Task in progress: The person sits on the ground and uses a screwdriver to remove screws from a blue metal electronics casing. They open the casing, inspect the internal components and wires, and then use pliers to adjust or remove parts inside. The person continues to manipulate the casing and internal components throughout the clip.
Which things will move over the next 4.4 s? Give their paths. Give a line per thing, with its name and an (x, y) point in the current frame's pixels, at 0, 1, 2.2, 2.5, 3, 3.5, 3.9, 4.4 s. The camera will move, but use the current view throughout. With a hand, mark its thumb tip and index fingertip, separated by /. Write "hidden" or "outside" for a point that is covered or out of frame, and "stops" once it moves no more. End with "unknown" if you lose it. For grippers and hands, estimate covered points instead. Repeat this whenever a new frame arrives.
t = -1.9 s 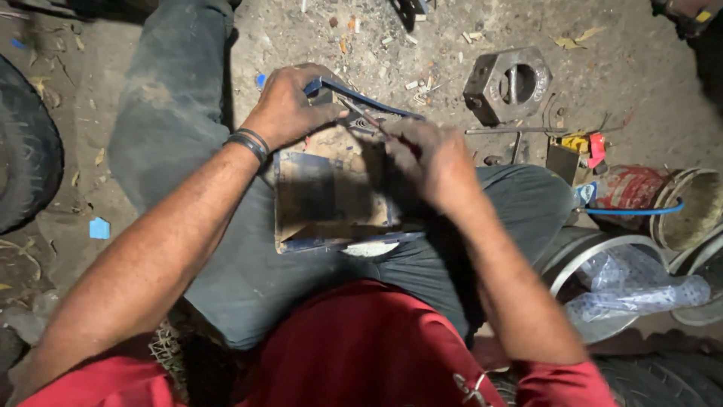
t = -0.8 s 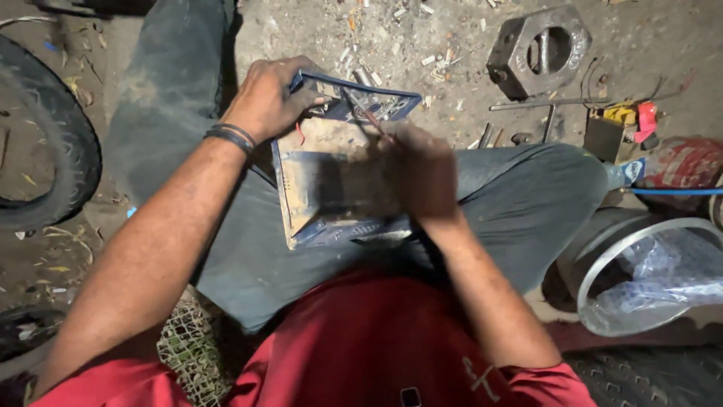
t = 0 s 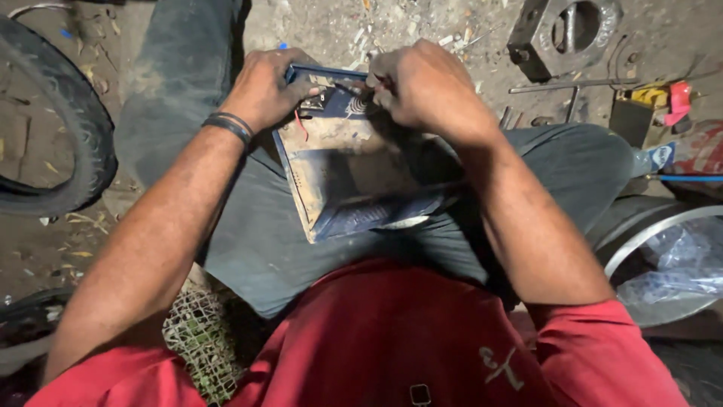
blue metal casing: (361, 158) (350, 151) (347, 146) (345, 145) (342, 138) (401, 106) (395, 114) (374, 115)
red-handled screwdriver: (373, 86) (367, 92) (329, 54) (337, 56) (337, 48) (357, 44) (374, 41) (395, 37)
small square socket part: (316, 97) (316, 97) (317, 79) (317, 81) (317, 68) (336, 58) (350, 50) (366, 41)
left hand: (313, 88)/(311, 68) (309, 80)/(305, 63) (298, 91)/(294, 31) (300, 88)/(294, 36) (303, 69)/(290, 30) (355, 19)/(355, 5) (349, 17)/(335, 25) (331, 27)/(318, 32)
right hand: (382, 93)/(382, 82) (379, 101)/(369, 83) (324, 97)/(342, 65) (331, 88)/(349, 70) (327, 77)/(352, 67) (388, 61)/(384, 68) (381, 55)/(373, 58) (376, 58)/(378, 55)

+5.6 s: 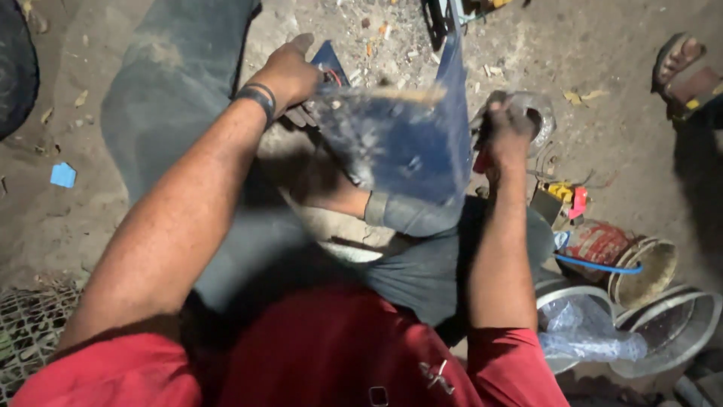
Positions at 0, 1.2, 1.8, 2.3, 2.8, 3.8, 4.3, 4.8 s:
blue metal casing: (390, 130) (419, 89) (392, 150) (391, 133) (431, 99) (471, 181) (467, 180) (463, 172)
red-handled screwdriver: (483, 153) (404, 181) (372, 211) (385, 212) (464, 268) (528, 340) (520, 330) (522, 336)
small square socket part: (362, 85) (362, 85) (362, 85) (328, 136) hidden hidden hidden hidden
left hand: (319, 68)/(312, 35) (345, 75)/(341, 73) (308, 144)/(307, 114) (341, 133)/(329, 121) (389, 145)/(389, 123) (457, 240)/(456, 242) (454, 239)/(452, 240) (450, 237)/(448, 235)
right hand: (496, 105)/(490, 107) (404, 198)/(410, 173) (382, 234)/(383, 213) (392, 228)/(398, 211) (454, 291)/(482, 263) (513, 326)/(527, 327) (526, 305)/(515, 314) (527, 312)/(518, 318)

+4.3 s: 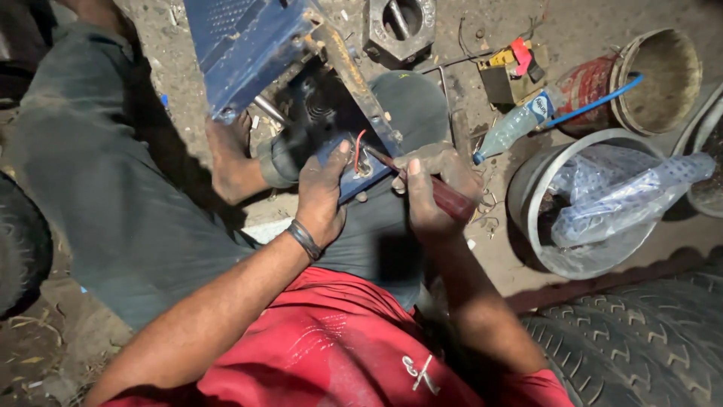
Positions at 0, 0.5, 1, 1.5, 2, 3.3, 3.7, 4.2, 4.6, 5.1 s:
blue metal casing: (311, 79) (306, 76) (318, 76) (311, 69) (298, 77) (309, 66) (316, 63) (322, 66) (290, 79) (221, 47)
red-handled screwdriver: (427, 187) (425, 190) (423, 178) (413, 187) (410, 180) (447, 101) (392, 115) (520, 152) (487, 168) (533, 80)
small square socket part: hidden hidden hidden hidden hidden (304, 154) (354, 144) (471, 125) hidden hidden
left hand: (341, 144)/(350, 148) (341, 145)/(349, 147) (348, 147)/(349, 141) (340, 142)/(345, 139) (339, 137)/(348, 144) (298, 132)/(277, 129) (322, 103)/(307, 119) (304, 135)/(297, 112) (279, 150)/(270, 111) (232, 101)/(234, 84)
right hand: (416, 157)/(412, 173) (415, 162)/(411, 173) (407, 151)/(409, 169) (397, 160)/(403, 173) (395, 156)/(399, 172) (400, 107)/(403, 98) (366, 142)/(365, 119) (477, 154)/(488, 144) (474, 173)/(478, 169) (498, 84)/(500, 92)

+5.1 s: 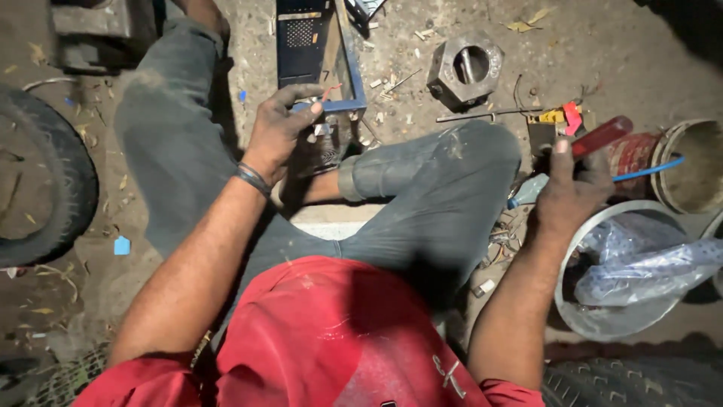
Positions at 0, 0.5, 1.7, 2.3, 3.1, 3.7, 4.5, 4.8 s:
blue metal casing: (322, 62) (307, 73) (307, 96) (280, 93) (320, 78) (323, 82) (360, 136) (365, 141)
red-handled screwdriver: (593, 141) (429, 121) hidden (347, 75) stops
left hand: (319, 109)/(322, 95) (317, 102)/(319, 95) (253, 219)/(207, 173) (292, 144)/(288, 124) (346, 112)/(354, 119) (357, 114)/(364, 114) (380, 199)/(386, 197) (380, 213)/(394, 197)
right hand: (562, 139)/(561, 146) (402, 130)/(412, 121) (331, 139)/(334, 88) (330, 143)/(333, 118) (347, 133)/(332, 158) (352, 142)/(350, 158) (394, 144)/(402, 160) (391, 152)/(391, 146)

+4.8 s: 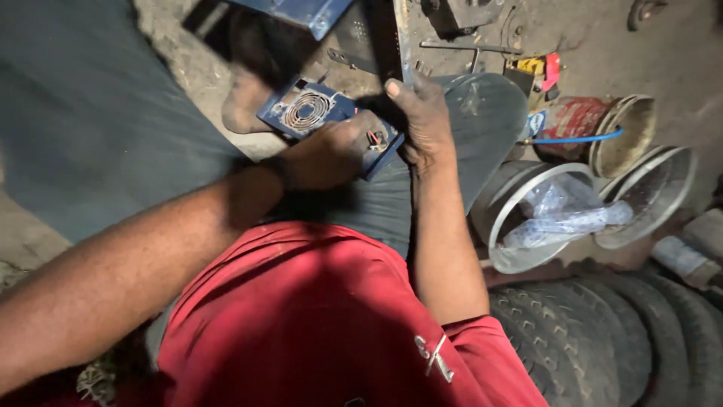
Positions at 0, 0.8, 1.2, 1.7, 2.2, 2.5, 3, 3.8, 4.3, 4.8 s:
blue metal casing: (350, 62) (361, 58) (355, 56) (323, 28) (309, 67) (279, 88) (161, 28) (62, 11) (260, 53) (300, 51)
clear plastic bottle with blue label: (532, 123) (532, 123) (532, 123) (532, 123) (532, 123) (532, 123) (532, 123) (532, 123) (529, 145) (500, 156)
left hand: (354, 155)/(373, 138) (372, 138)/(379, 108) (372, 138)/(380, 127) (350, 129)/(343, 123) (355, 88)/(380, 56) (279, 23)/(272, 17) outside outside (161, 68)/(156, 60) (205, 49)/(209, 36)
right hand: (390, 87)/(384, 76) (397, 72)/(386, 64) (396, 71)/(388, 62) (366, 80)/(371, 71) (343, 84)/(346, 57) (325, 96)/(332, 59) (535, 115)/(525, 110) (437, 145)/(455, 150) (496, 148)/(507, 155) (525, 156)/(545, 168)

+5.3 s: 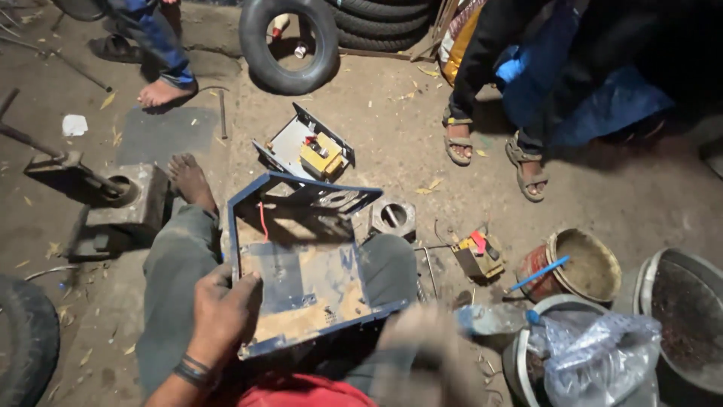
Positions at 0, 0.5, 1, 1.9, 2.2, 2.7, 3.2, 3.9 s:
blue metal casing: (305, 277) (303, 277) (280, 272) (260, 311) (170, 323) (273, 309) (282, 297) (271, 303)
pink-handled pliers: hidden hidden hidden hidden (392, 333) (416, 307) (453, 267) (241, 272)
left hand: (253, 277)/(258, 282) (247, 276)/(251, 270) (237, 277)/(239, 265) (189, 301)/(182, 297) (125, 329)/(125, 328) (201, 299)/(185, 279) (208, 291)/(206, 276) (196, 287)/(225, 290)
right hand: (386, 373)/(410, 314) (368, 304)/(410, 268) (321, 309)/(330, 328) (347, 318)/(385, 274) (446, 311)/(484, 314) (384, 366)/(393, 359) (477, 277)/(481, 259) (316, 291)/(295, 277)

